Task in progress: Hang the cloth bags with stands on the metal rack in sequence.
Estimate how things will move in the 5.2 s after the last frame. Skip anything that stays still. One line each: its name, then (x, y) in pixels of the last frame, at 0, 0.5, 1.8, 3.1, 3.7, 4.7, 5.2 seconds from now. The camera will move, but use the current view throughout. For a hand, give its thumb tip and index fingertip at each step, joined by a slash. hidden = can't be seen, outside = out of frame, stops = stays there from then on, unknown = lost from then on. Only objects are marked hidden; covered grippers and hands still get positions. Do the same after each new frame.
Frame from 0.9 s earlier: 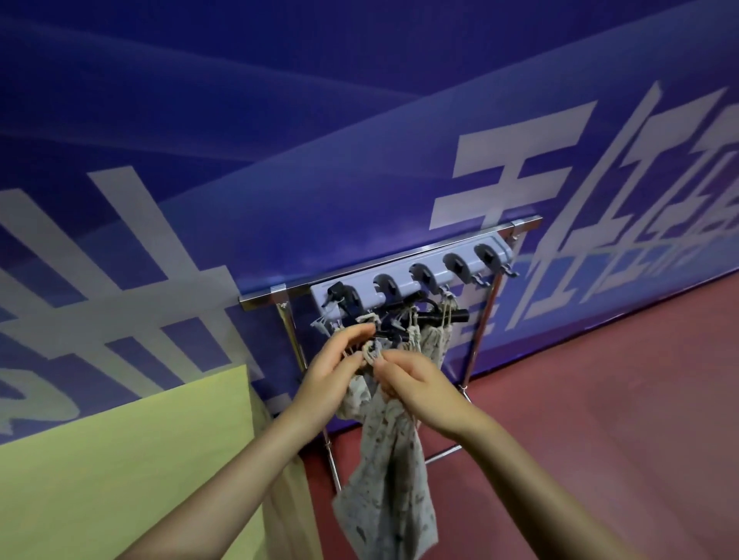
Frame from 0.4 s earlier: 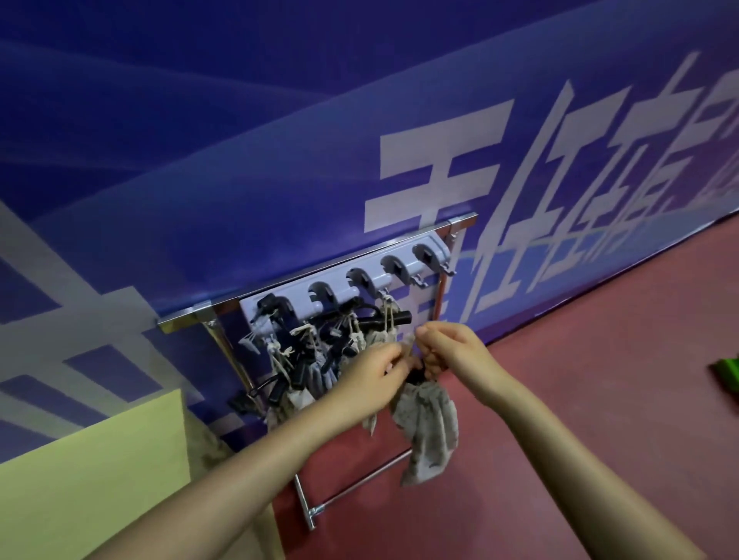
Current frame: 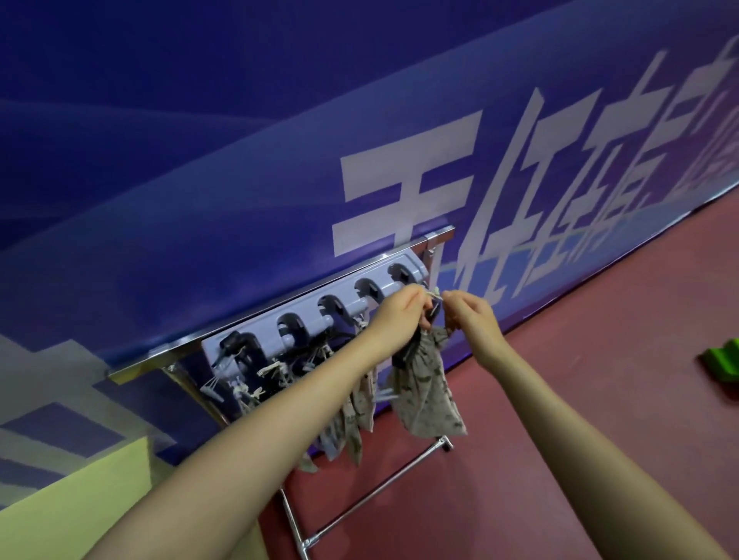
beige patterned cloth bag with stand: (424, 384) (416, 368) (398, 383) (407, 373) stops
left hand: (420, 295)/(428, 308) (418, 282)/(425, 296) (372, 298)/(376, 304) (51, 435)/(73, 452) outside outside outside
right hand: (442, 291)/(446, 315) (438, 285)/(439, 305) (404, 305)/(409, 316) (124, 431)/(118, 454) outside outside outside

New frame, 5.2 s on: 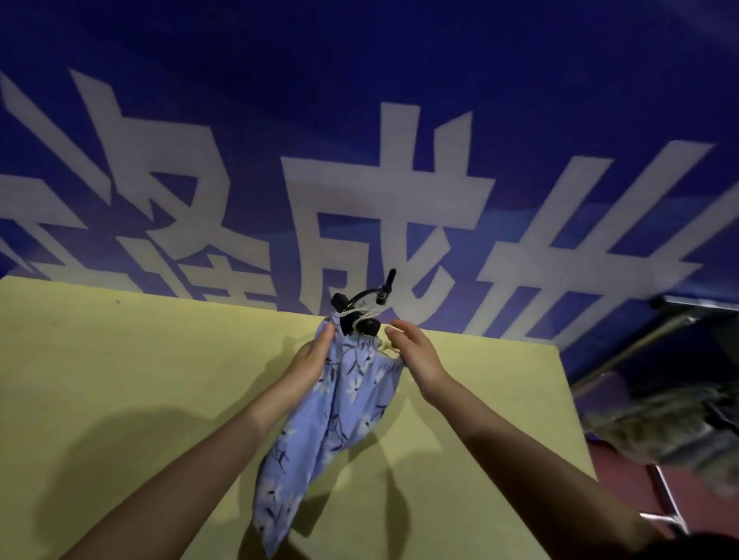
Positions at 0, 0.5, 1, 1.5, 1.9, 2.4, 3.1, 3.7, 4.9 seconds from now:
blue floral cloth bag with stand: (329, 410) (498, 477) (669, 526) (631, 521) outside (725, 549) outside outside outside
left hand: (332, 323)/(333, 329) (478, 381)/(458, 375) (616, 404)/(618, 423) (568, 404)/(552, 404) (524, 395)/(527, 385) (645, 394)/(658, 420) outside outside outside
right hand: (387, 328)/(387, 326) (538, 374)/(539, 373) (640, 397)/(641, 394) (639, 382)/(649, 402) (602, 374)/(624, 392) (676, 359)/(670, 397) outside outside outside

